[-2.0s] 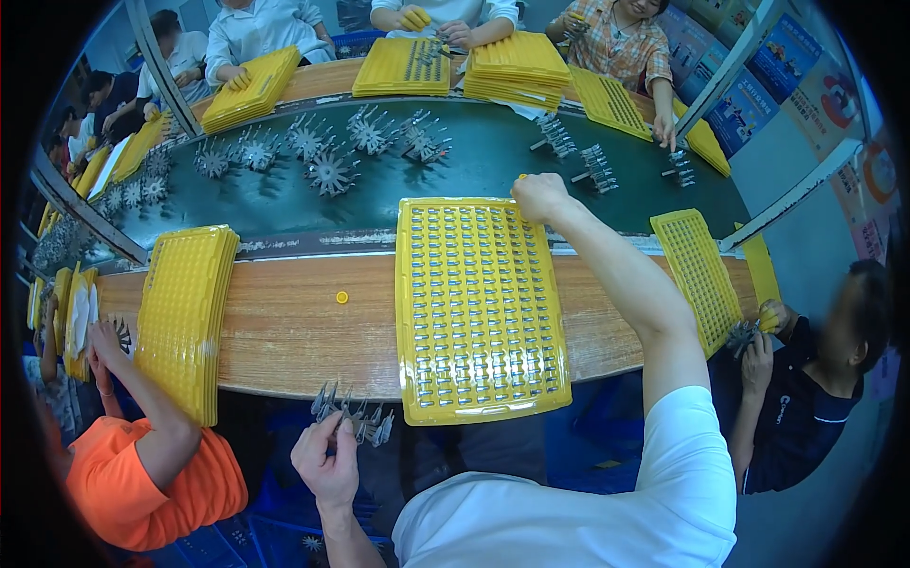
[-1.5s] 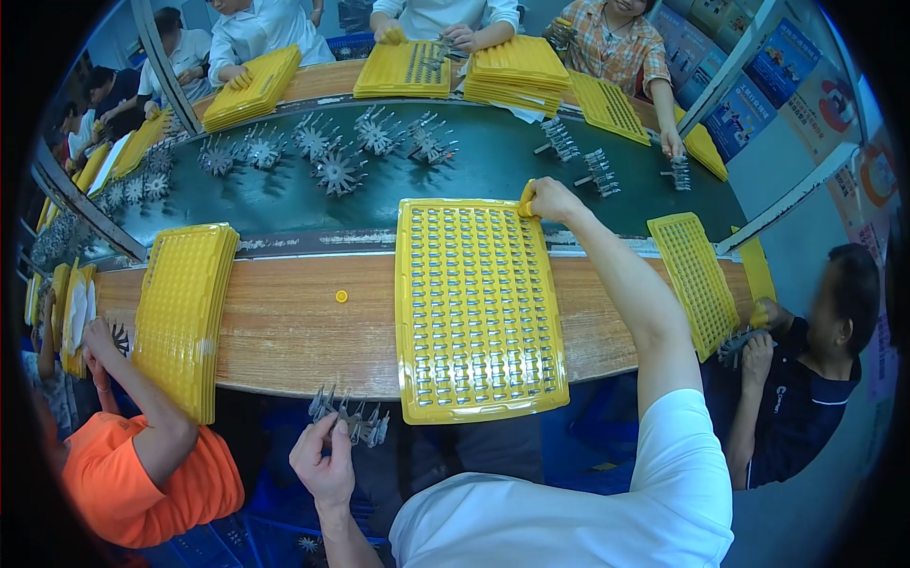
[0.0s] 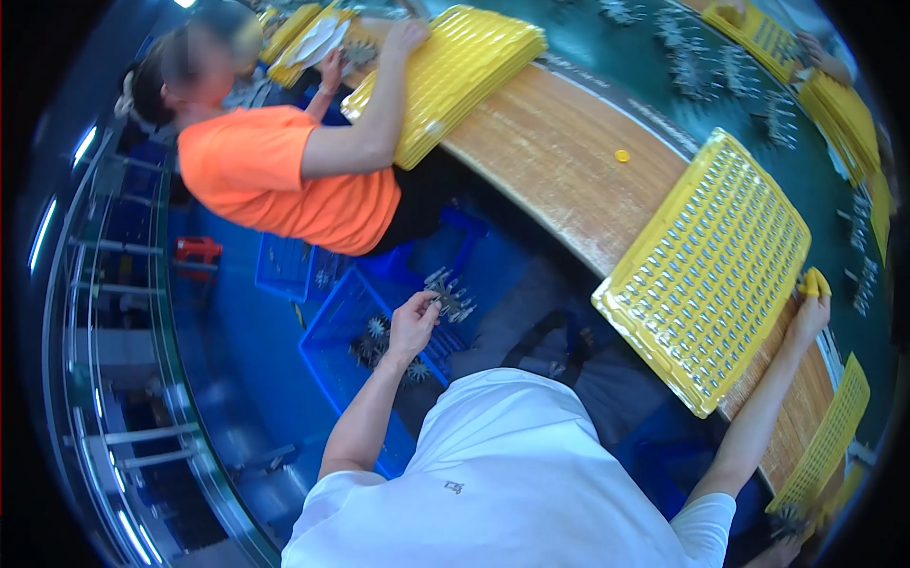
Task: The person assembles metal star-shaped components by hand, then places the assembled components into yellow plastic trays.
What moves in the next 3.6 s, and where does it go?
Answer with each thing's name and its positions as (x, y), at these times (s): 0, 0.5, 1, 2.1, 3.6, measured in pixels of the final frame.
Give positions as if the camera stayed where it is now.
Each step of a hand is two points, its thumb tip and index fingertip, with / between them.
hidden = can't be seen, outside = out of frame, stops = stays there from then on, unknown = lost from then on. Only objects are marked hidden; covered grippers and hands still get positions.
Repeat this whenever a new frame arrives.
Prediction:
left hand: (438, 304)/(439, 297) (345, 365)/(333, 360) (454, 365)/(461, 355) (627, 229)/(624, 221) (603, 203)/(601, 205)
right hand: (811, 282)/(813, 271) (816, 280)/(816, 270) (798, 273)/(801, 268) (799, 279)/(800, 274) (873, 194)/(870, 187)

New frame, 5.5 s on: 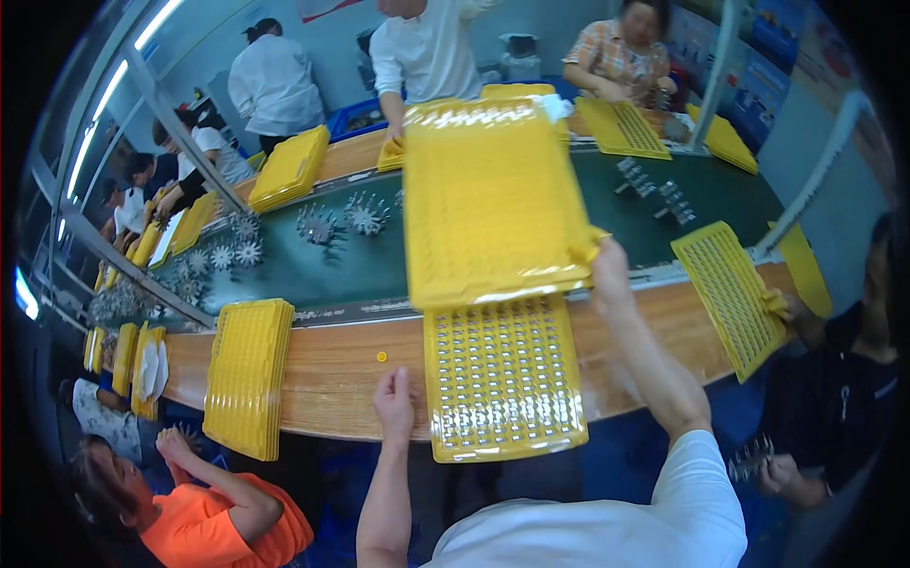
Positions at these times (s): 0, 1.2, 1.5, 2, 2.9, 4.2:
stack of empty yellow trays: (493, 203) (305, 382) (311, 380) (332, 370) (357, 369) (344, 366)
empty yellow plastic tray: (493, 199) (275, 379) (275, 382) (303, 369) (356, 367) (343, 364)
left hand: (399, 372)/(407, 370) (281, 463)/(285, 432) (290, 458)/(290, 427) (308, 442)/(305, 421) (303, 417)/(301, 395) (297, 397)/(297, 385)
right hand: (573, 242)/(570, 228) (422, 497)/(416, 483) (388, 380)/(388, 375) (357, 360)/(356, 354) (635, 326)/(640, 324) (637, 331)/(640, 319)

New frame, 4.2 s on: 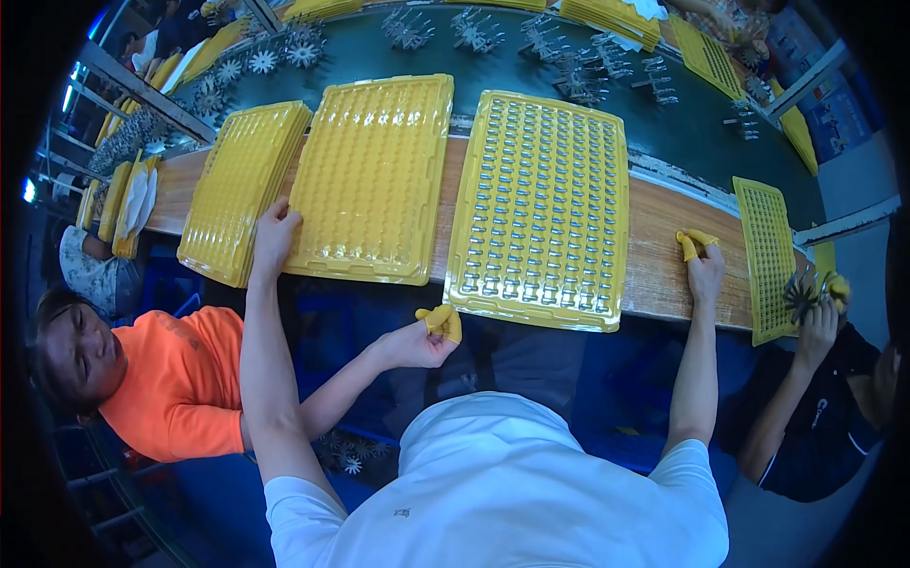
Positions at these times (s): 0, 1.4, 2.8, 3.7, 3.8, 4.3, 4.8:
stack of empty yellow trays: (373, 179) (373, 179) (373, 179) (363, 181) (364, 186) (365, 201) (365, 201)
empty yellow plastic tray: (373, 176) (373, 176) (373, 176) (350, 175) (348, 177) (325, 156) (296, 131)
white liner sheet: hidden hidden hidden hidden hidden (379, 172) (354, 165)
left hand: (297, 216)/(300, 203) (293, 218)/(278, 200) (431, 253)/(412, 223) (385, 271)/(373, 250) (375, 271)/(361, 247) (303, 252)/(285, 225) (240, 242)/(235, 221)
right hand: (685, 241)/(690, 232) (691, 236)/(693, 228) (691, 234)/(692, 229) (715, 239)/(718, 232) (720, 229)/(722, 221) (387, 252)/(384, 225) (369, 246)/(371, 240)

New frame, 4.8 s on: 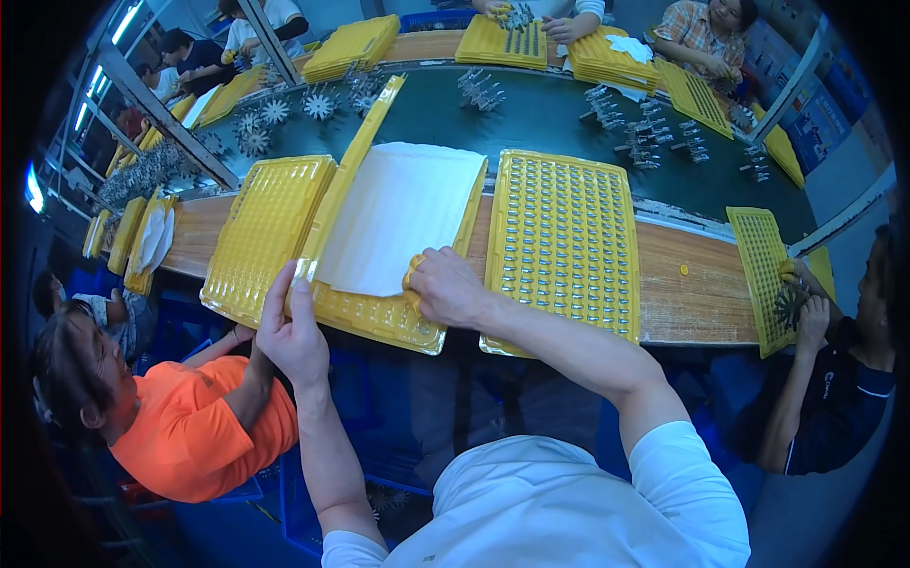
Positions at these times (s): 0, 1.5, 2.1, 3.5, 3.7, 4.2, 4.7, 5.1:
empty yellow plastic tray: (346, 180) (393, 219) (383, 221) (364, 233) (363, 232) (365, 234) (361, 242) (352, 243)
white liner sheet: (400, 217) (562, 251) (554, 243) (490, 240) stops
left hand: (298, 284)/(290, 263) (487, 303)/(470, 275) (510, 328)/(499, 294) (302, 301)/(297, 297) (299, 299)/(295, 294) (288, 296)/(294, 284) (270, 299)/(283, 286) (263, 303)/(278, 287)
right hand: (415, 295)/(416, 289) (610, 343)/(614, 334) (605, 348)/(610, 340) (434, 252)/(437, 230) (435, 251)/(436, 229) (419, 269)/(418, 254) (362, 340)/(355, 332) (353, 338)/(348, 328)

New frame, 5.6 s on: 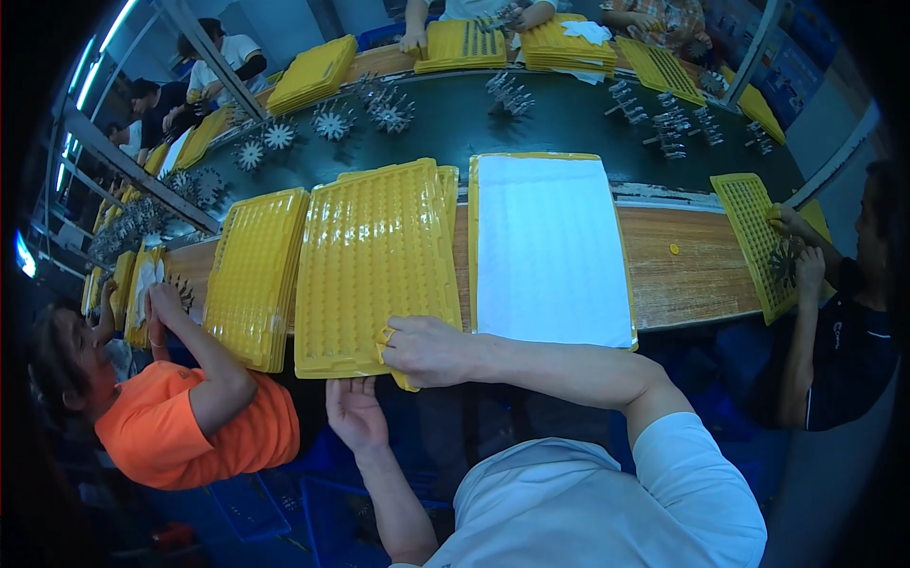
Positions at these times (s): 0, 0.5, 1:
empty yellow plastic tray: (377, 270) (361, 268) (430, 86)
left hand: (329, 385)/(330, 358) (349, 369)/(346, 357) (329, 361)/(330, 354)
right hand: (405, 369)/(400, 359) (395, 359)/(383, 347) (503, 127)/(523, 75)

